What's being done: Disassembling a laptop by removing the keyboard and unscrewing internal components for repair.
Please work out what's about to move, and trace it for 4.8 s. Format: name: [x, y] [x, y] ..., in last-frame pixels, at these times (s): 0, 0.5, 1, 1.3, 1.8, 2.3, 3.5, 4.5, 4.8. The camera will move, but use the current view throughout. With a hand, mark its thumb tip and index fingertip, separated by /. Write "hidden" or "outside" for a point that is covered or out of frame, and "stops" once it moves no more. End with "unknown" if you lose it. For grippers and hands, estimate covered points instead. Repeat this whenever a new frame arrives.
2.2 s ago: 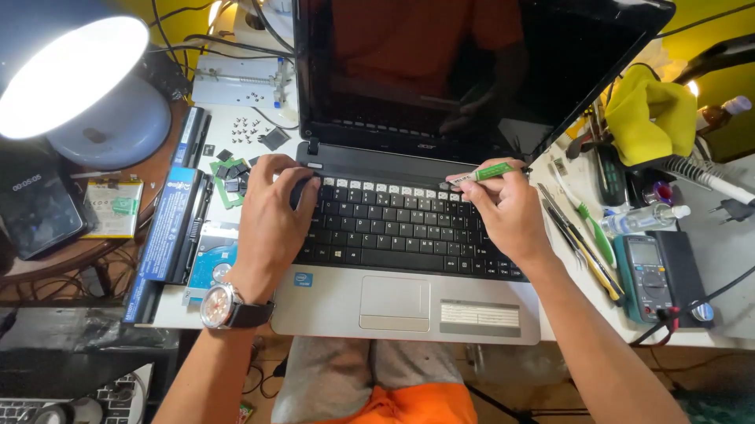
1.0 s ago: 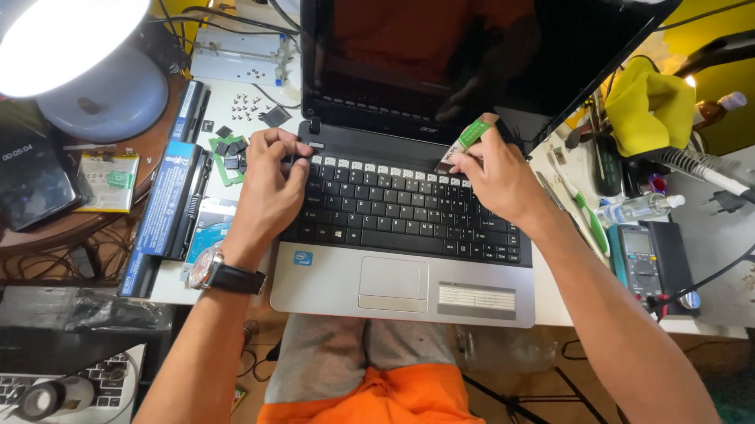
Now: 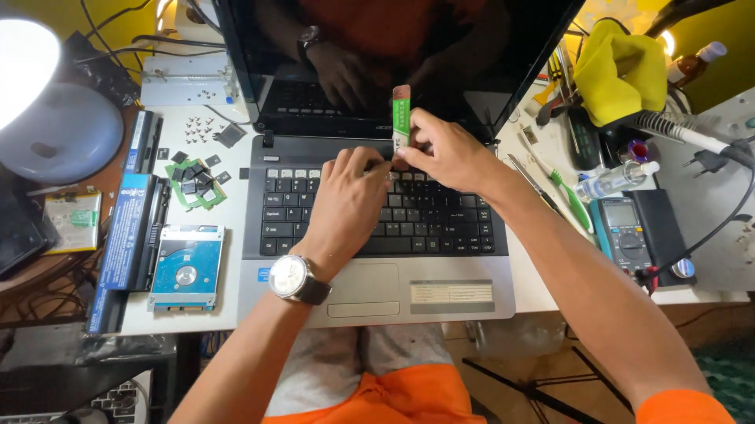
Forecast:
green-labelled flat pry tool: [401, 124] [410, 126] [411, 124] [419, 124] [426, 128] [426, 129] [410, 129] [414, 120] [411, 120]
slim silver metal spudger: [508, 201] [508, 201] [508, 201] [508, 201] [526, 177] [499, 159] [479, 181] [470, 168] [472, 160]
left hand: [387, 182]/[387, 171] [388, 168]/[382, 168] [404, 160]/[396, 135] [416, 149]/[410, 146] [412, 154]/[416, 140] [415, 158]/[420, 143] [409, 155]/[405, 139] [413, 153]/[407, 152] [408, 154]/[405, 148]
right hand: [399, 153]/[400, 137] [409, 148]/[408, 137] [406, 153]/[411, 145] [520, 181]/[526, 168] [523, 204]/[522, 192] [467, 169]/[493, 156] [441, 172]/[440, 170] stops

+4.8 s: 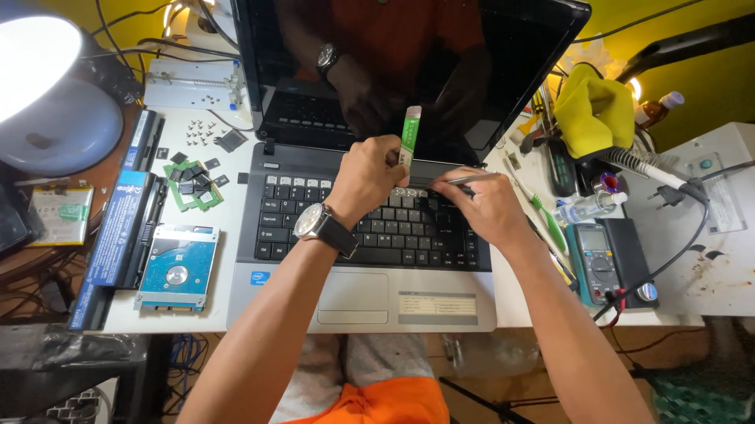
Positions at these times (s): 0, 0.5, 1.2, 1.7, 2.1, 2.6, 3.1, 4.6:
green-labelled flat pry tool: [408, 139] [410, 138] [418, 142] [425, 146] [457, 149] [445, 147] [443, 150] [448, 152]
slim silver metal spudger: [465, 180] [458, 146] [493, 193] [515, 221] stops
left hand: [404, 171]/[401, 165] [406, 170]/[402, 155] [410, 172]/[410, 155] [395, 191]/[382, 186] [400, 187]/[378, 187] [448, 156]/[445, 138] [444, 177]/[438, 154] [452, 178]/[444, 164]
right hand: [431, 185]/[431, 185] [433, 165]/[433, 180] [466, 189]/[477, 170] [419, 150]/[419, 148] [448, 154]/[445, 151] [439, 166]/[443, 167] [513, 258]/[528, 243] [490, 197]/[498, 209]

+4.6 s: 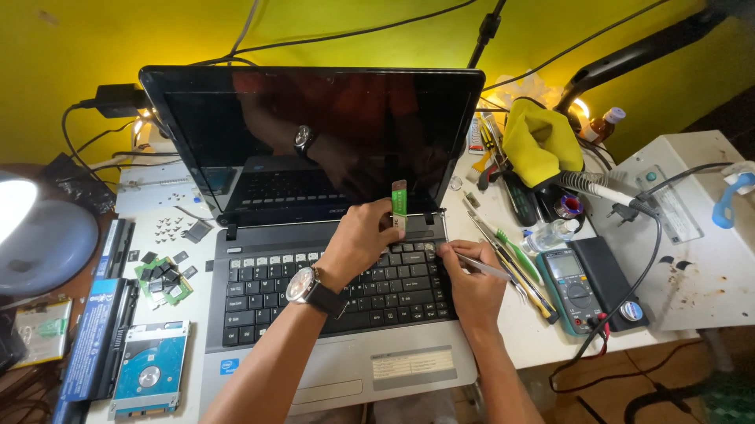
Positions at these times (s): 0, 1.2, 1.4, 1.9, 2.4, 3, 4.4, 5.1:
green-labelled flat pry tool: [399, 207] [395, 205] [400, 205] [399, 204] [401, 203] [419, 204] stops
slim silver metal spudger: [479, 265] [468, 265] [469, 265] [493, 258] [487, 260] [475, 273] hidden [492, 281]
left hand: [406, 231]/[398, 218] [405, 229]/[393, 223] [408, 230]/[397, 221] [409, 229]/[397, 216] [405, 232]/[394, 217] [427, 231]/[415, 224] [379, 264]/[353, 252] [396, 240]/[369, 235]
right hand: [444, 244]/[456, 254] [433, 243]/[443, 253] [435, 242]/[445, 253] [469, 238]/[469, 250] [471, 270]/[480, 276] [476, 284]/[484, 279] [415, 221]/[417, 219] [415, 220]/[419, 214]

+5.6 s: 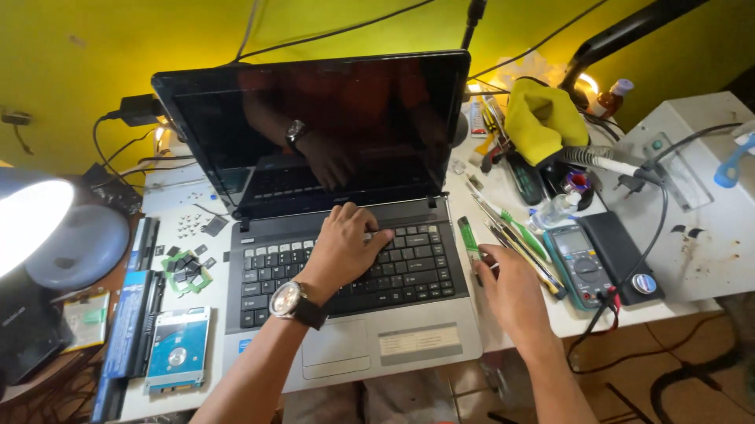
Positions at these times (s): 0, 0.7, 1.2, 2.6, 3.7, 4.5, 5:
green-labelled flat pry tool: [471, 247] [475, 256] [471, 251] [483, 213] [479, 212] stops
left hand: [390, 234]/[372, 233] [415, 243]/[390, 229] [424, 242]/[401, 229] [426, 233]/[408, 231] [424, 232]/[412, 229] [426, 237]/[417, 228] [427, 234]/[420, 227]
right hand: [478, 262]/[481, 248] [502, 268]/[504, 254] [478, 276]/[485, 254] [458, 219]/[475, 207] [452, 223]/[469, 210] [458, 214]/[472, 207] [451, 217]/[463, 209]

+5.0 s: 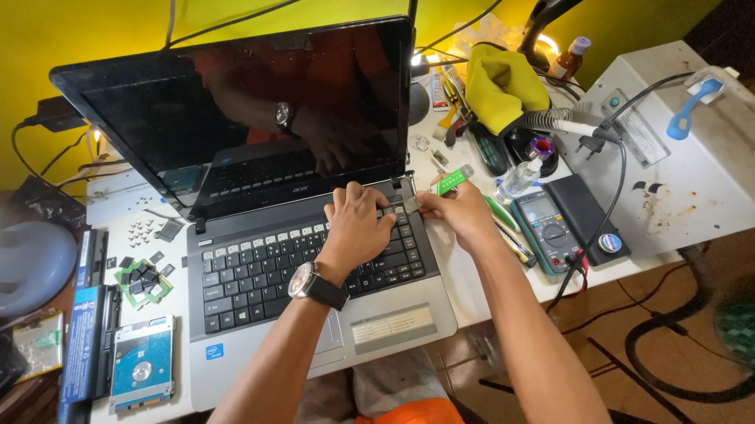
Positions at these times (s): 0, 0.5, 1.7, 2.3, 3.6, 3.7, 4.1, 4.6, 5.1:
green-labelled flat pry tool: [441, 187] [441, 187] [441, 194] [450, 197] [443, 192] [443, 190] [438, 188] [460, 218] [442, 219]
left hand: [392, 216]/[384, 210] [391, 219]/[397, 209] [388, 224]/[373, 214] [390, 214]/[377, 211] [397, 218]/[402, 206] [401, 218]/[405, 203] [402, 212]/[410, 202] [396, 217]/[402, 208] [391, 215]/[399, 206]
right hand: [415, 196]/[428, 187] [416, 198]/[425, 187] [418, 198]/[417, 196] [426, 201]/[422, 200] [419, 199]/[417, 201] [418, 199]/[416, 200] [415, 198]/[429, 205] [445, 210]/[449, 212] [428, 215]/[436, 213]

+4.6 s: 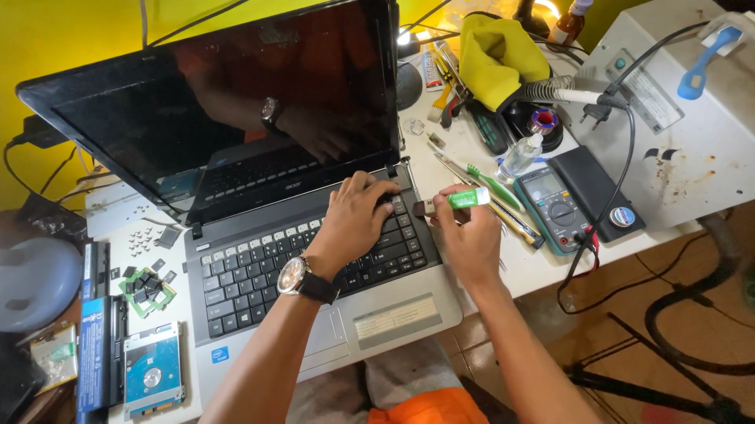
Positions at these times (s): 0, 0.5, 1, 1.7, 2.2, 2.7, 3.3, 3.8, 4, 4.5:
green-labelled flat pry tool: [455, 201] [437, 204] [450, 189] [461, 215] [471, 239] [457, 241] [167, 267] [164, 238] [156, 250] [139, 257]
left hand: [390, 205]/[397, 195] [386, 204]/[394, 194] [388, 205]/[395, 190] [397, 202]/[394, 193] [410, 212]/[391, 197] [370, 208]/[332, 198] [273, 224]/[261, 229] [285, 218]/[256, 197] [272, 216]/[266, 208] [285, 213]/[266, 213]
right hand: [439, 195]/[444, 196] [422, 201]/[430, 198] [427, 189]/[431, 187] [437, 213]/[439, 215] [450, 239]/[449, 238] [442, 241]/[444, 236] [166, 285]/[163, 282] [163, 256]/[163, 253] [154, 269]/[158, 269] [136, 281]/[146, 258]

